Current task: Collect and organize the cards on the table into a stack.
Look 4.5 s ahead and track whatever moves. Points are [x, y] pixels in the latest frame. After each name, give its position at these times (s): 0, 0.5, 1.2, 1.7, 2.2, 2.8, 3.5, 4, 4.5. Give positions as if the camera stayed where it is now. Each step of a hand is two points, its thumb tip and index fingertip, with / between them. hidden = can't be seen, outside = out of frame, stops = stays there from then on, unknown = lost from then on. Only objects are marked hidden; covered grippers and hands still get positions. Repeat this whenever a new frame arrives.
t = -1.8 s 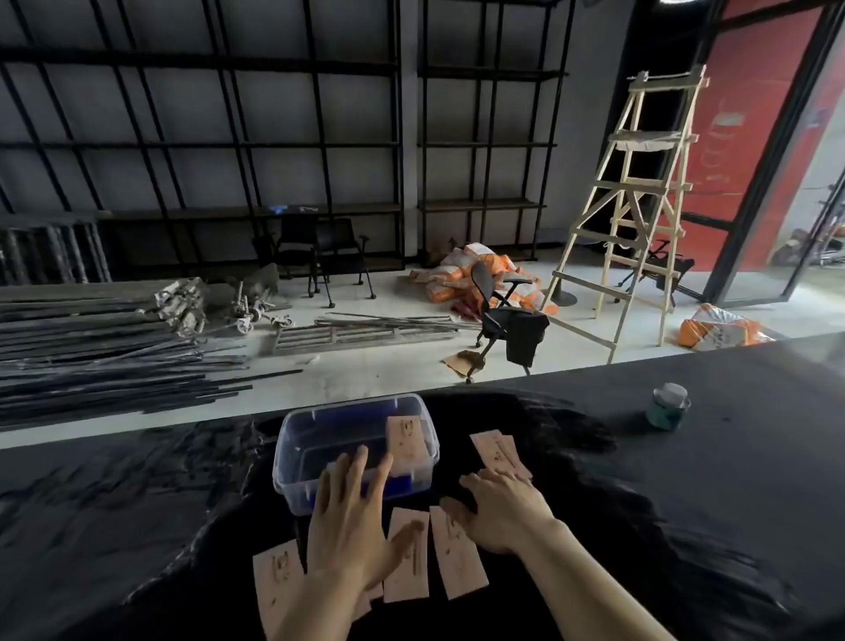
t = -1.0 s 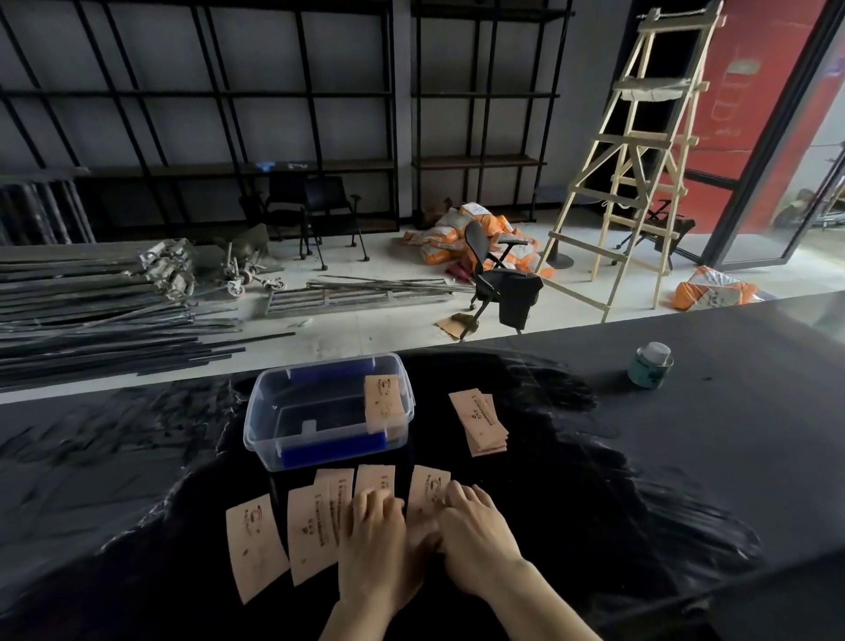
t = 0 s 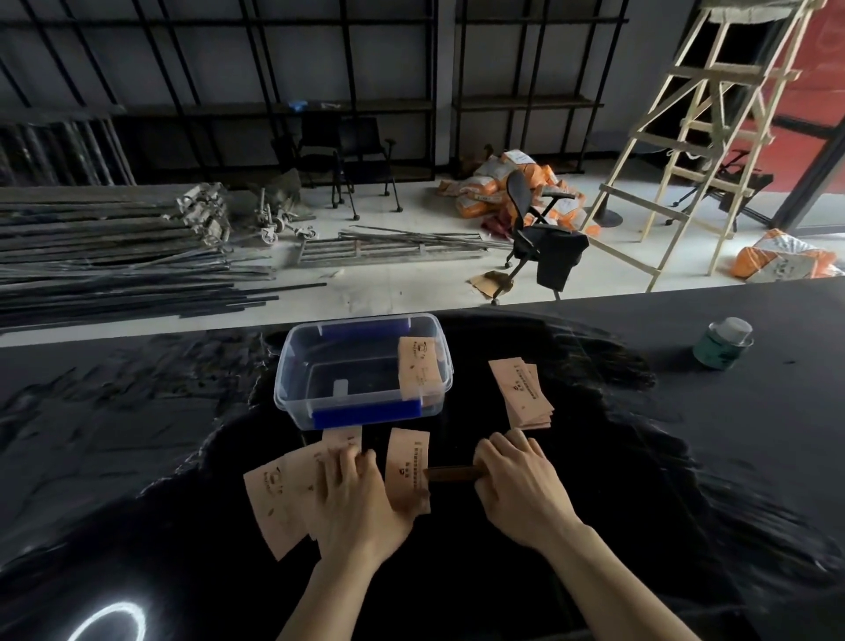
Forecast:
tan card stack (built up from one card): [454, 473] [460, 476] [431, 467] [424, 475] [421, 460] [418, 464] [414, 458] [405, 452] [408, 433]
tan printed card: [408, 469] [452, 454] hidden hidden hidden hidden hidden hidden hidden
tan printed card: [343, 441] [343, 441] [341, 461] [388, 446] hidden hidden hidden hidden hidden
tan printed card: [306, 481] [306, 481] [306, 467] [322, 474] [337, 480] [366, 456] [371, 456] [371, 456] hidden
tan printed card: [275, 508] [275, 508] [275, 508] [275, 508] [275, 508] [275, 508] [275, 508] [319, 454] hidden
left hand: [432, 488]/[375, 452] [425, 467]/[451, 448] [336, 479]/[294, 463] [380, 457]/[393, 431] [403, 463]/[402, 434] [375, 476]/[349, 422] [346, 435]/[356, 414] [333, 468]/[323, 422] [402, 428]/[402, 414]
right hand: [476, 478]/[477, 470] [491, 483]/[484, 441] [456, 481]/[454, 454] [449, 483]/[451, 460] [443, 469]/[442, 443] [440, 471]/[437, 455] [435, 461]/[432, 442] [425, 458]/[427, 442] [412, 459]/[405, 414]

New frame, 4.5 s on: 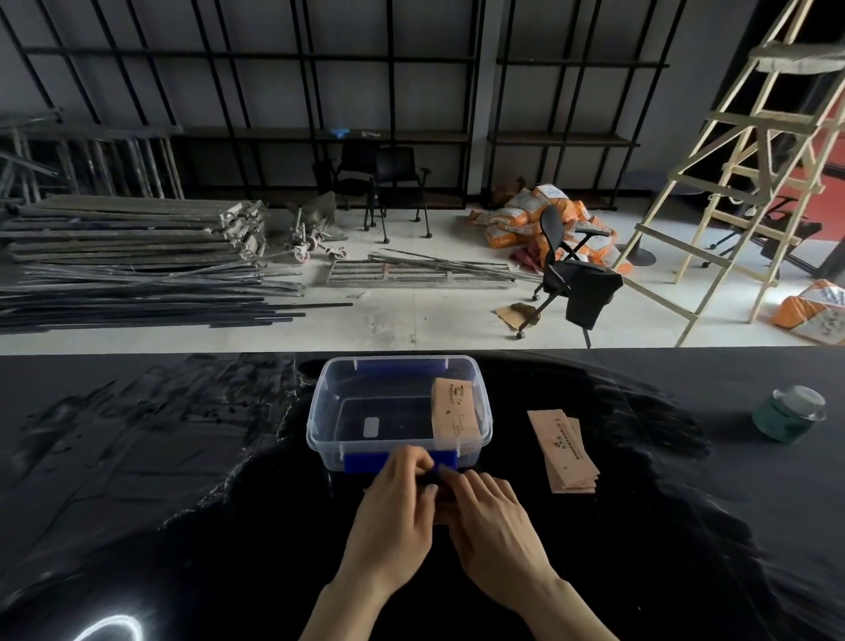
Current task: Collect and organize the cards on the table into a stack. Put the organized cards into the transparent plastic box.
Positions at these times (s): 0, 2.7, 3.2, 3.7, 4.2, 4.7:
tan card stack (built up from one card): [441, 492] hidden hidden hidden [419, 519] [413, 515]

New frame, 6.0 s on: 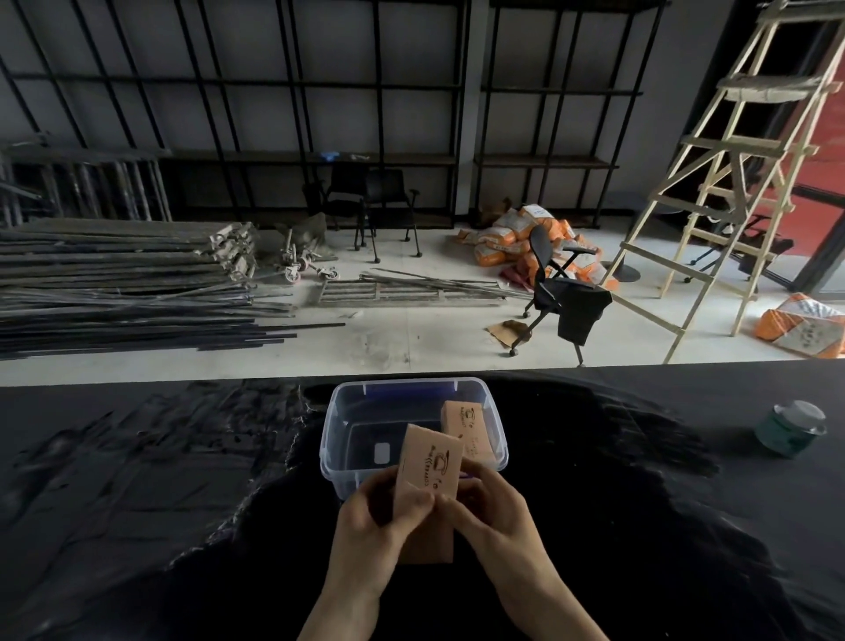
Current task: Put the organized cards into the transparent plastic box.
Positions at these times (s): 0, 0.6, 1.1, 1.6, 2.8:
tan card stack (built up from one card): [428, 476] [370, 447] [409, 443] [421, 464] [433, 475]
left hand: [434, 496]/[417, 478] [366, 435]/[355, 430] [409, 431]/[392, 435] [423, 452]/[393, 453] [437, 451]/[409, 460]
right hand: [437, 498]/[445, 465] [395, 506]/[404, 449] [466, 499]/[471, 461] [526, 500]/[546, 453] [520, 501]/[542, 467]

